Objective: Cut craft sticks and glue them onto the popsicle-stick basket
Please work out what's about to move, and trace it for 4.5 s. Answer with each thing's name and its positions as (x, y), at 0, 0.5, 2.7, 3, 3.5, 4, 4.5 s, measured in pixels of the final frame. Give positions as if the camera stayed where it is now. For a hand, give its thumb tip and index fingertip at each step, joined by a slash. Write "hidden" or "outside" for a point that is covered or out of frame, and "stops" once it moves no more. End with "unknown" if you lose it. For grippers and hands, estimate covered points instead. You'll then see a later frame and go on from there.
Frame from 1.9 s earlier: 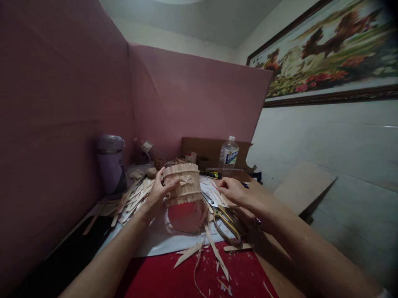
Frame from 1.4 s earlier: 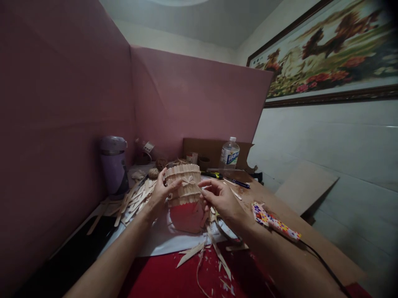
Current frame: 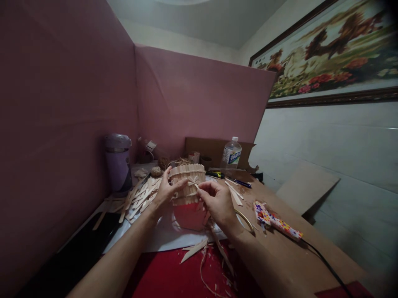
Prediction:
left hand: (187, 178)/(172, 166) (186, 178)/(172, 166) (183, 176)/(174, 166) (179, 175)/(173, 167) (184, 174)/(177, 166) (192, 183)/(177, 166) (194, 185)/(179, 166)
right hand: (198, 189)/(197, 189) (200, 190)/(197, 192) (204, 192)/(193, 180) (208, 177)/(206, 168) (195, 190)/(202, 171) (197, 192)/(203, 175) (196, 193)/(204, 174)

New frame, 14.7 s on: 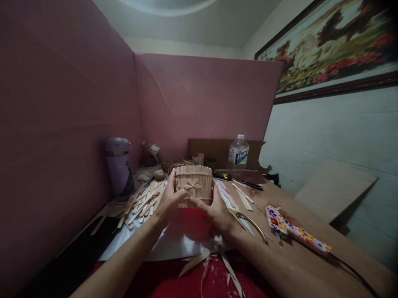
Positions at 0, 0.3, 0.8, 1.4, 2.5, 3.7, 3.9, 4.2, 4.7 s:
left hand: (188, 190)/(176, 168) (190, 188)/(175, 168) (188, 188)/(176, 168) (191, 189)/(175, 167) (191, 189)/(177, 167) (192, 190)/(178, 167) (191, 191)/(176, 168) (185, 185)/(177, 167) (166, 177)/(171, 180)

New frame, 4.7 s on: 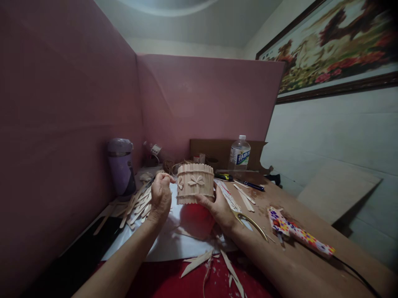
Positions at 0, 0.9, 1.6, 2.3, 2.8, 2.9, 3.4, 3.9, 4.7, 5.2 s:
popsicle-stick basket: (195, 184) (195, 183) (193, 185) (206, 173) (208, 173) (208, 173) (206, 176) (200, 182) stops
left hand: (168, 177)/(173, 180) (181, 180)/(185, 184) (174, 181)/(174, 189) (179, 183)/(178, 182) (184, 185)/(185, 196) (185, 187)/(186, 198) (187, 184)/(189, 183) (197, 189)/(199, 192) (187, 183)/(187, 185) (194, 191)/(201, 189)
right hand: (198, 195)/(205, 179) (198, 194)/(205, 177) (200, 195)/(202, 179) (214, 183)/(212, 172) (215, 184)/(215, 172) (215, 184)/(215, 172) (210, 186)/(214, 173) (200, 193)/(209, 176) (199, 195)/(205, 177) (202, 192)/(206, 177)

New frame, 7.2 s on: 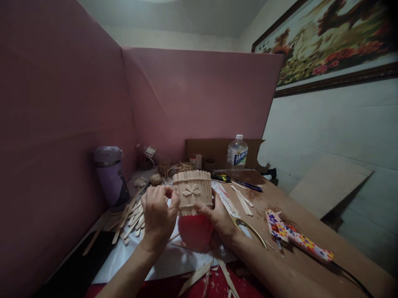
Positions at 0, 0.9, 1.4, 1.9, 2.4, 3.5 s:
left hand: (174, 193)/(174, 196) (179, 196)/(178, 199) (183, 192)/(179, 173) (180, 195)/(182, 177) (180, 197)/(181, 182) (182, 197)/(182, 183)
right hand: (198, 203)/(205, 183) (197, 204)/(204, 183) (195, 207)/(201, 184) (193, 214)/(199, 187) stops

